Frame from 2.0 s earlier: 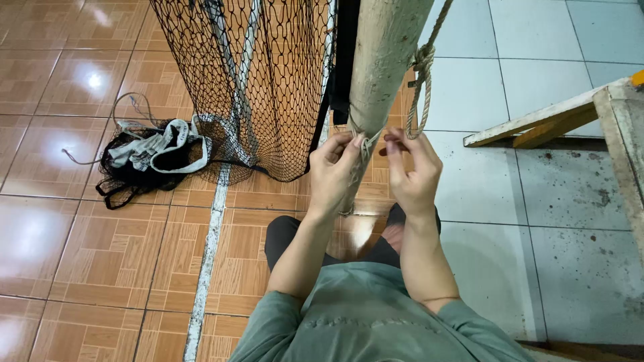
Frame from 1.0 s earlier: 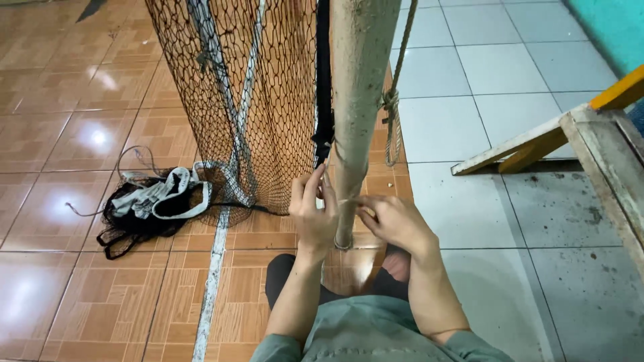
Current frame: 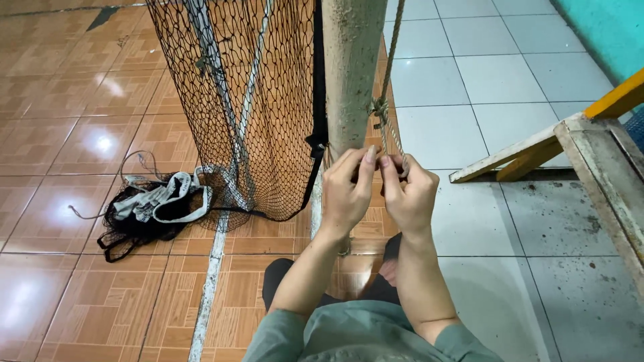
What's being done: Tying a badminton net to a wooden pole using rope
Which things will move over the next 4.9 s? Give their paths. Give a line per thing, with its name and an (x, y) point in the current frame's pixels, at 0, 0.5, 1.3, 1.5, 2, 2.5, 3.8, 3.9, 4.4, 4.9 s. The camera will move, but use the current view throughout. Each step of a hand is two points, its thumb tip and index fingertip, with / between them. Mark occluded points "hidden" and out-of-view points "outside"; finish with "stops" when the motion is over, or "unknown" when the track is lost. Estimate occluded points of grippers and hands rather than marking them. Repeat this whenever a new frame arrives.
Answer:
beige twisted rope: (383, 119) (379, 121) (372, 128) (374, 131) (368, 130) (368, 137) (369, 142) (369, 139) (373, 117) (374, 116)
left hand: (372, 153)/(381, 152) (372, 149)/(376, 163) (367, 183)/(371, 203) (364, 183)/(367, 206) (377, 142)/(373, 135) (365, 149)/(365, 164) (376, 178)/(368, 188) (378, 172)/(370, 185) (355, 168)/(359, 150) (364, 170)/(368, 155)
right hand: (385, 156)/(382, 176) (388, 180)/(379, 189) (364, 125)/(359, 133) (372, 134)/(366, 141) (371, 174)/(372, 164) (405, 162)/(388, 155) (377, 158)/(377, 145) (378, 151)/(376, 141) (381, 132)/(382, 127) (379, 126)/(377, 122)

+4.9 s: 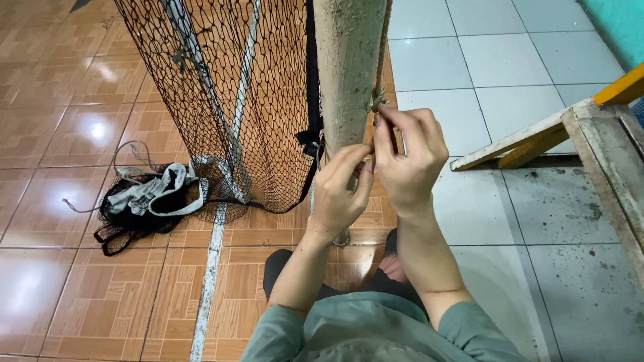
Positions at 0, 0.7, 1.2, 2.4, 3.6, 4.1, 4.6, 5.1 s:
left hand: (368, 161)/(373, 145) (382, 165)/(377, 130) (367, 147)/(368, 126) (378, 153)/(378, 141) (382, 172)/(381, 157) (375, 148)/(369, 137) (374, 155)/(367, 151) (377, 178)/(372, 160)
right hand: (383, 113)/(382, 109) (375, 95)/(387, 90) (381, 116)/(391, 124) (381, 124)/(391, 115) (385, 124)/(383, 121) (373, 160)/(373, 158) (399, 150)/(387, 148) (384, 144)/(385, 142)

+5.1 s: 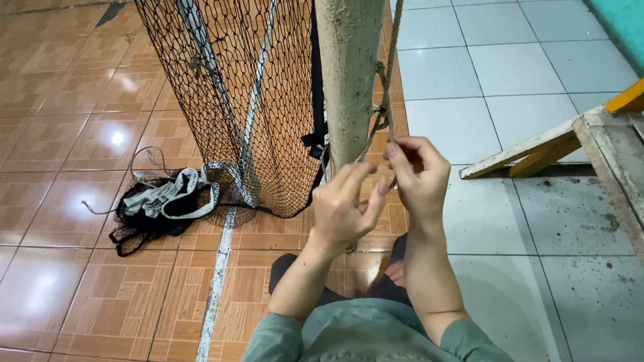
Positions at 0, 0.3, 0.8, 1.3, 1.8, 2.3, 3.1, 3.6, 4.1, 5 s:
beige twisted rope: (388, 116) (383, 110) (384, 118) (384, 123) (396, 128) (378, 128) (397, 142) (479, 10) outside outside
left hand: (383, 180)/(379, 162) (379, 148)/(372, 124) (364, 182)/(370, 155) (370, 175)/(369, 160) (378, 180)/(381, 165) (371, 163)/(374, 140) (377, 148)/(367, 170) (377, 20)/(375, 59) outside outside
right hand: (390, 147)/(391, 145) (369, 176)/(370, 169) (387, 136)/(388, 124) (376, 154)/(378, 147) (386, 158)/(397, 145) (393, 163)/(385, 148) (394, 146)/(374, 140) (381, 77)/(377, 60) outside outside

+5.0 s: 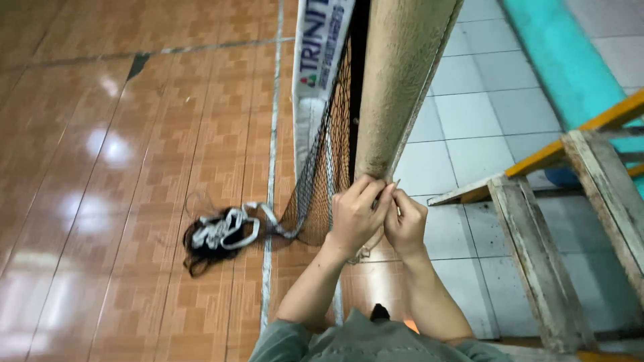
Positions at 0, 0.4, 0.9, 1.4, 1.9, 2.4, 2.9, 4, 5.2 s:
beige twisted rope: (396, 163) (401, 174) (397, 174) (394, 174) (394, 178) (394, 178) (390, 177) (486, 103) outside
left hand: (394, 186)/(387, 188) (395, 189)/(389, 189) (389, 186)/(385, 188) (385, 185)/(383, 189) (386, 188)/(384, 190) (385, 187)/(385, 191) (384, 188)/(383, 189) (506, 119)/(501, 84) (524, 73)/(525, 48)
right hand: (388, 191)/(381, 204) (393, 194)/(380, 201) (387, 194)/(376, 201) (386, 194)/(373, 200) (385, 195)/(373, 199) (385, 194)/(373, 200) (383, 193)/(371, 198) (466, 166)/(462, 155) (546, 69)/(578, 41)

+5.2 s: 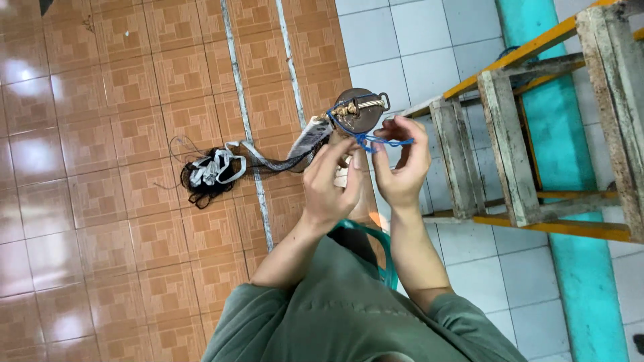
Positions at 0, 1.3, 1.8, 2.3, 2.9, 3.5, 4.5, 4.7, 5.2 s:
beige twisted rope: (364, 105) (364, 105) (364, 105) (364, 105) (364, 105) (364, 105) (384, 81) (383, 79) (385, 100)
black badminton net with white band: (310, 143) (310, 143) (310, 143) (310, 143) (310, 143) (310, 143) (301, 160) (299, 163) (309, 170)
thin blue cord: (370, 141) (371, 118) (375, 118) (370, 119) (382, 125) (381, 125) (395, 123) (392, 120) hidden
left hand: (356, 155)/(355, 140) (362, 139)/(362, 138) (364, 151)/(367, 151) (373, 136)/(370, 133) (388, 161)/(387, 159) (364, 134)/(364, 114) (361, 106)/(361, 87) (365, 112)/(363, 106) (381, 152)/(376, 151)
right hand: (375, 139)/(396, 118) (391, 124)/(389, 116) (373, 132)/(372, 133) (374, 152)/(369, 156) (379, 115)/(387, 109) (380, 131)/(383, 119) (405, 132)/(400, 130) (417, 122)/(416, 113) (382, 121)/(367, 120)

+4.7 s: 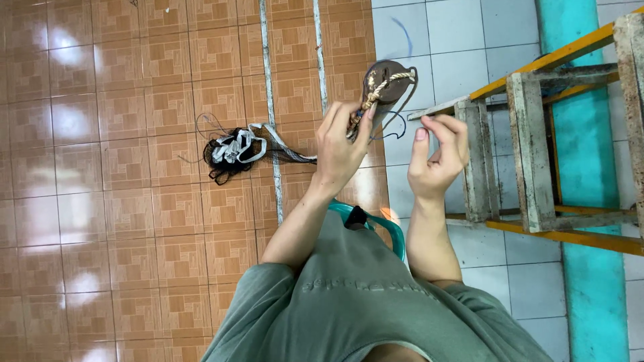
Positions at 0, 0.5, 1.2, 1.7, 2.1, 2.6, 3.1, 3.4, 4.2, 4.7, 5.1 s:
beige twisted rope: (389, 80) (390, 102) (384, 106) (387, 108) (394, 124) (397, 117) (389, 127) (384, 125) (390, 135) (396, 125) (392, 136)
black badminton net with white band: (300, 156) (308, 165) (300, 168) (304, 168) (311, 163) (312, 168) (309, 162) stops
thin blue cord: (396, 123) hidden hidden (385, 177) (384, 196) (365, 191) (355, 180) hidden hidden hidden hidden
left hand: (371, 112)/(370, 106) (384, 154)/(380, 152) (377, 126)/(388, 124) (384, 142)/(384, 152) (386, 163)/(385, 174) (369, 145)/(376, 155) (361, 105)/(370, 123) (391, 113)/(394, 121) (384, 154)/(388, 169) (356, 134)/(358, 151) (381, 118)/(376, 138)
right hand: (422, 127)/(422, 118) (386, 123)/(373, 121) (376, 148)/(367, 158) (393, 147)/(372, 147) (406, 114)/(375, 117) (390, 125)/(377, 136) (383, 153)/(370, 163) (372, 170)/(363, 187) (401, 110)/(382, 120) (394, 121)/(383, 140) (382, 156)/(383, 182)

